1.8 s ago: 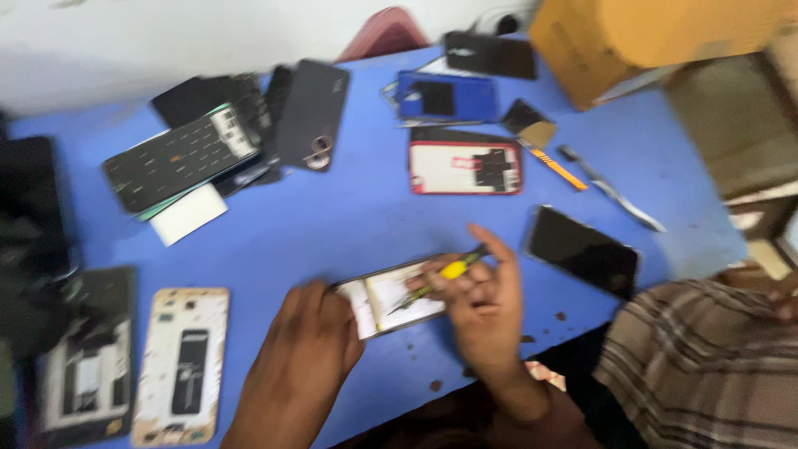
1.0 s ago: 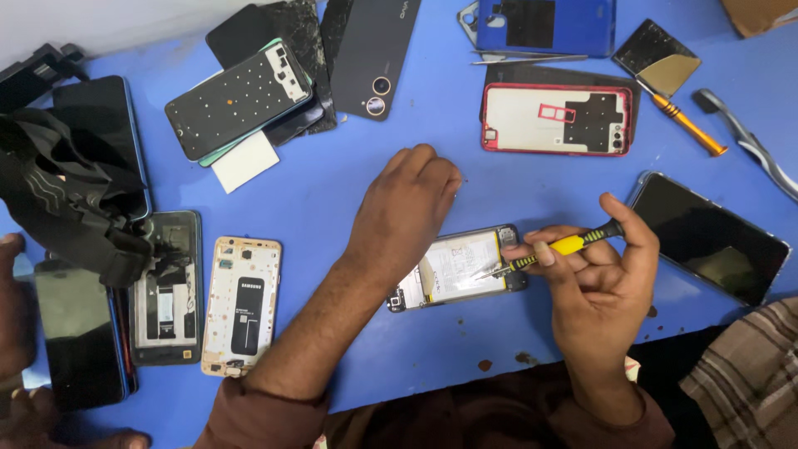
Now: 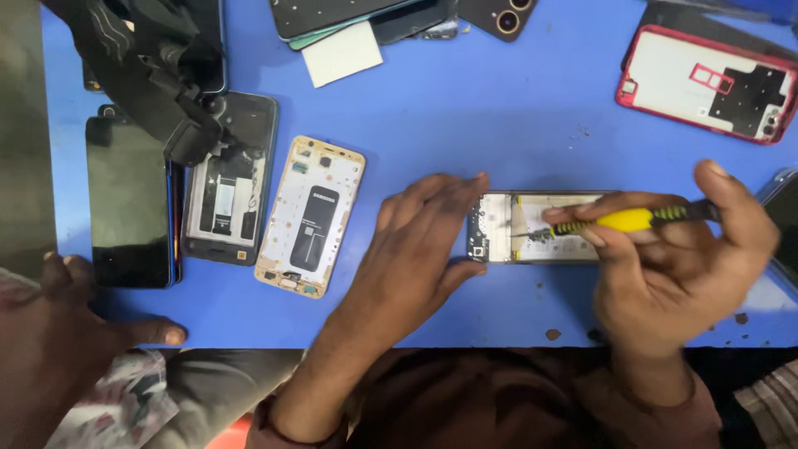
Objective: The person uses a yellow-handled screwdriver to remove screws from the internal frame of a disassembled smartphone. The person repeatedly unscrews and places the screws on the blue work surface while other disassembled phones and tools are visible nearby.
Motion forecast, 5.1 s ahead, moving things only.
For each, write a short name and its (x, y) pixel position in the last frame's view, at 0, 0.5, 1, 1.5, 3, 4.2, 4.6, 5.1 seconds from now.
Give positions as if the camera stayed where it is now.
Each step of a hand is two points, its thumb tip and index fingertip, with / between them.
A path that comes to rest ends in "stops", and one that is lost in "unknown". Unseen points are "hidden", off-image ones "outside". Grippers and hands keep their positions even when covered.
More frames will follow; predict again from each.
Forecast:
yellow-handled screwdriver: (618, 222) (547, 234) (548, 225) (565, 223) (506, 231) (493, 232) hidden hidden
opened black smartphone with white battery: (546, 228) (531, 217) (522, 215) (526, 217) (533, 219) (543, 216) (560, 209) (559, 207)
left hand: (483, 273)/(482, 175) (468, 268)/(459, 179) (460, 257)/(452, 180) (464, 257)/(454, 180) (469, 262)/(462, 184) (475, 265)/(470, 181) (478, 261)/(466, 184) (479, 258)/(473, 185)
right hand: (607, 220)/(698, 182) (533, 231)/(593, 189) (534, 223)/(593, 189) (551, 219)/(622, 190) (486, 238)/(519, 196) (495, 238)/(489, 212) (479, 275)/(475, 218) (503, 234)/(490, 198)

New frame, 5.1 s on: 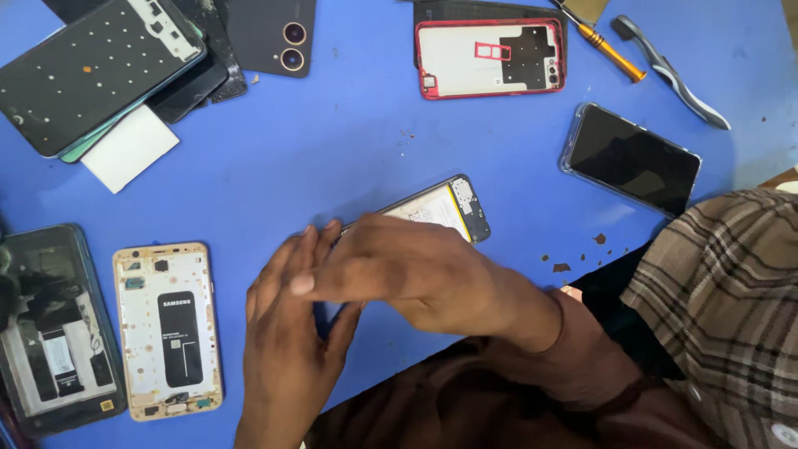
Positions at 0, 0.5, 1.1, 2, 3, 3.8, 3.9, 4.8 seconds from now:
yellow-handled screwdriver: hidden hidden hidden (468, 208) (399, 289) (381, 291) (380, 291) (351, 313)
opened black smartphone with white battery: (418, 218) (422, 221) (413, 226) (396, 262) (393, 264) (393, 261) (393, 260) (385, 252)
left hand: (359, 298)/(319, 235) (359, 305)/(310, 241) (358, 308)/(316, 244) (331, 292)/(321, 284) (341, 333)/(317, 249) (328, 320)/(328, 266) (328, 318)/(329, 267) (306, 308)/(325, 263)
right hand: (353, 289)/(300, 285) (347, 299)/(302, 280) (333, 297)/(306, 261) (452, 218)/(521, 149) (391, 300)/(408, 234) (376, 298)/(389, 247) (375, 298)/(388, 248) (336, 320)/(317, 310)

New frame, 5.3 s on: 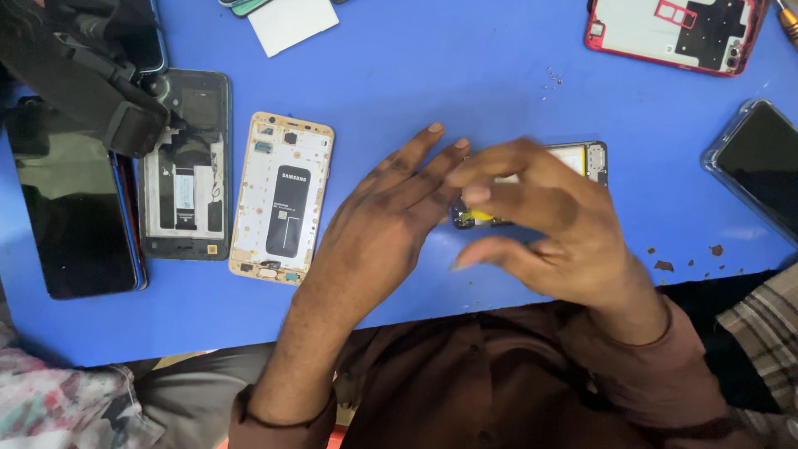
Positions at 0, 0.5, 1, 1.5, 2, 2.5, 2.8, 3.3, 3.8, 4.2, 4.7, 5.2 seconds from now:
yellow-handled screwdriver: (480, 215) (473, 218) (482, 215) (492, 213) (499, 210) (501, 212) (529, 198) (650, 152) (628, 152) (625, 156) (553, 206) (546, 201)
opened black smartphone with white battery: (534, 181) (538, 167) (543, 169) (547, 169) (551, 164) (558, 159) (561, 160) (569, 161) (565, 160) (560, 165) (537, 177) (520, 182)
left hand: (427, 208)/(464, 172) (443, 211)/(465, 177) (445, 211)/(465, 175) (449, 217)/(458, 175) (466, 232)/(457, 206) (466, 223)/(456, 213) (462, 222)/(458, 209) (462, 223)/(463, 210) (454, 223)/(464, 212) (449, 227)/(453, 216) (474, 253)/(464, 188) (466, 245)/(458, 191)
right hand: (461, 271)/(470, 199) (485, 221)/(468, 202) (481, 220)/(455, 199) (499, 213)/(484, 180) (495, 204)/(495, 176) (502, 208)/(506, 185) (515, 210)/(546, 158) (634, 156)/(742, 88) (613, 157)/(706, 80) (614, 163)/(702, 84) (544, 217)/(614, 147) (542, 203)/(603, 146)

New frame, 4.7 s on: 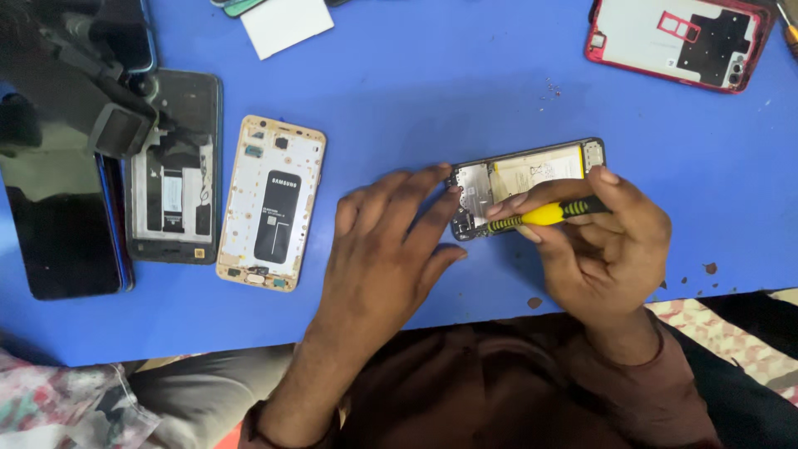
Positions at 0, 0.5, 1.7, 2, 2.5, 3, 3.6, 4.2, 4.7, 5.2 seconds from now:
yellow-handled screwdriver: (541, 216) (534, 211) (510, 223) (509, 223) (632, 218) (755, 191) (793, 209) (630, 167) (533, 164) (511, 165)
opened black smartphone with white battery: (526, 187) (510, 191) (521, 186) (522, 181) (538, 197) (538, 197) (538, 197) (538, 194) (526, 194) (525, 198)
left hand: (461, 257)/(453, 194) (453, 249)/(448, 196) (456, 241)/(447, 217) (456, 240)/(452, 227) (454, 224)/(448, 215) (532, 91)/(552, 84) (461, 173)/(445, 176) (478, 255)/(449, 157) (468, 257)/(441, 158) (466, 254)/(438, 158)
right hand: (531, 226)/(602, 163) (529, 212)/(591, 161) (506, 232)/(528, 190) (502, 227)/(536, 195) (611, 222)/(746, 192) (727, 206)/outside (766, 211)/(783, 204) (616, 174)/(741, 122) (533, 176)/(584, 117) (500, 178)/(542, 110)

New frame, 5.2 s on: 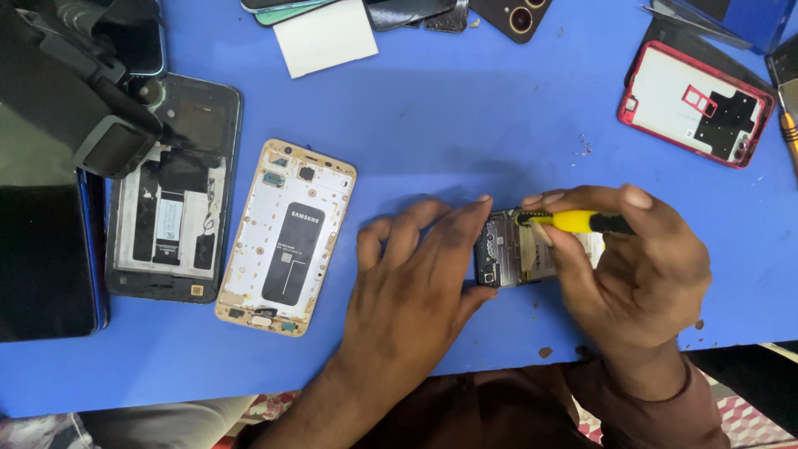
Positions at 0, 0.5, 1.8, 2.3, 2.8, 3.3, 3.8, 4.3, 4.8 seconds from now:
yellow-handled screwdriver: (571, 222) (559, 225) (565, 208) (557, 221) (557, 230) (558, 221) (566, 226) (581, 220) (578, 239)
left hand: (489, 298)/(481, 202) (487, 293)/(478, 197) (491, 291)/(478, 194) (493, 297)/(480, 196) (496, 296)/(488, 197) (497, 298)/(490, 194) stops
right hand: (543, 229)/(628, 179) (542, 233)/(583, 191) (549, 218)/(587, 171) (520, 233)/(577, 181) (549, 225)/(560, 205) (530, 222)/(584, 185) (547, 228)/(555, 200) (543, 216)/(610, 170) (550, 265)/(588, 239)

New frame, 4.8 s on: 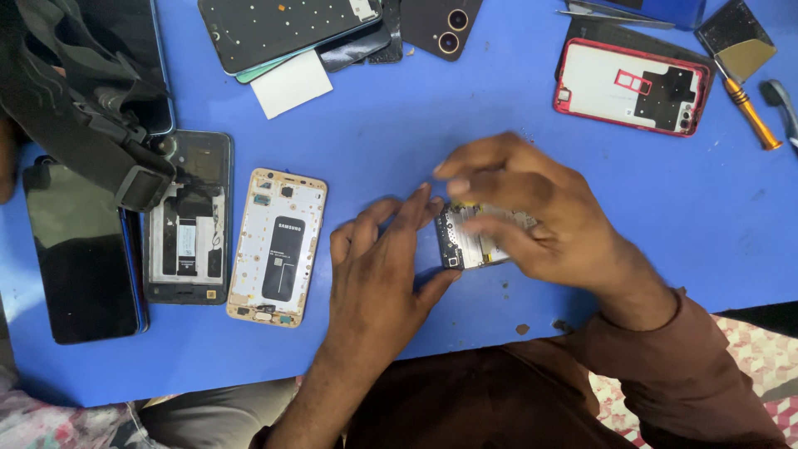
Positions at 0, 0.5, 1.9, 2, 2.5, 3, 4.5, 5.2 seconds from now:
yellow-handled screwdriver: (465, 203) (471, 189) (719, 129) (709, 139) (503, 200) (485, 192) (460, 189) (455, 185)
left hand: (456, 276)/(421, 186) (455, 278)/(422, 187) (499, 156)/(510, 126) (475, 166)/(482, 128) (448, 280)/(430, 184) (438, 276)/(418, 189) (446, 271)/(418, 178) (443, 271)/(421, 182)
right hand: (461, 232)/(458, 198) (461, 201)/(458, 164) (689, 156)/(788, 105) (683, 162)/(784, 113) (490, 201)/(528, 155) (478, 191)/(508, 158) (448, 199)/(457, 153) (452, 201)/(444, 168)

